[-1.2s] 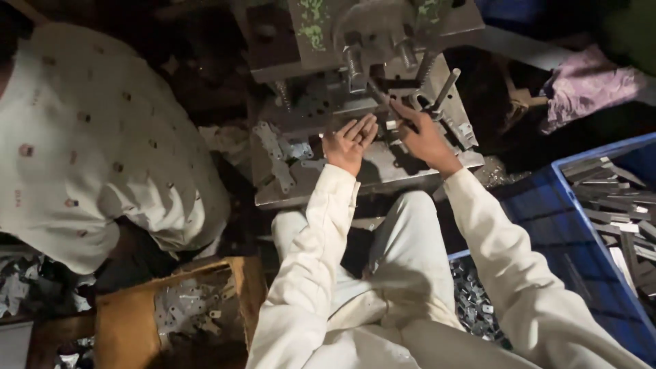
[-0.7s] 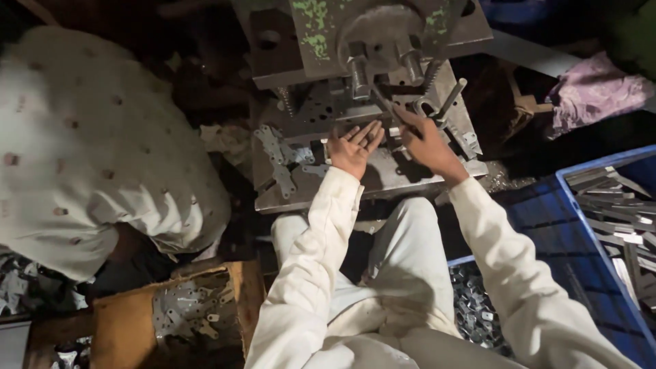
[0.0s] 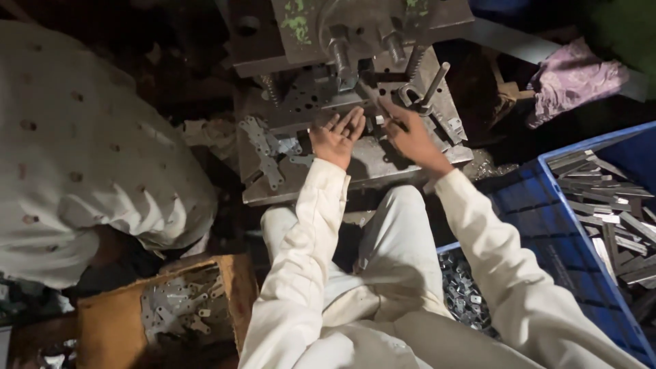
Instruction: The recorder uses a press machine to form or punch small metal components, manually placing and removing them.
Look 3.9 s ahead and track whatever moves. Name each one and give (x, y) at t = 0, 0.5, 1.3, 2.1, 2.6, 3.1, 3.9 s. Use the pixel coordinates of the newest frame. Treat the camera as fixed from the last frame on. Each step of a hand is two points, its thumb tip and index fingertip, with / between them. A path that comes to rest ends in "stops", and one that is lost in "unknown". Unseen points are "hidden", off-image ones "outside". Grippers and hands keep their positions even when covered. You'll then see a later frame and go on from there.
long flat metal strip tool: (372, 98) (373, 97) (348, 261) (347, 268) (353, 267) stops
flat metal blank with holes: (302, 160) (302, 160) (302, 160) (316, 168) (331, 133) (346, 95) hidden
left hand: (314, 117)/(336, 117) (316, 111)/(331, 117) (475, 202)/(488, 204) (327, 191)/(318, 171) (324, 209)/(329, 197) (337, 113)/(338, 107) (355, 115)/(341, 89)
right hand: (385, 123)/(381, 101) (394, 134)/(387, 107) (389, 285)/(385, 262) (366, 285)/(355, 272) stops

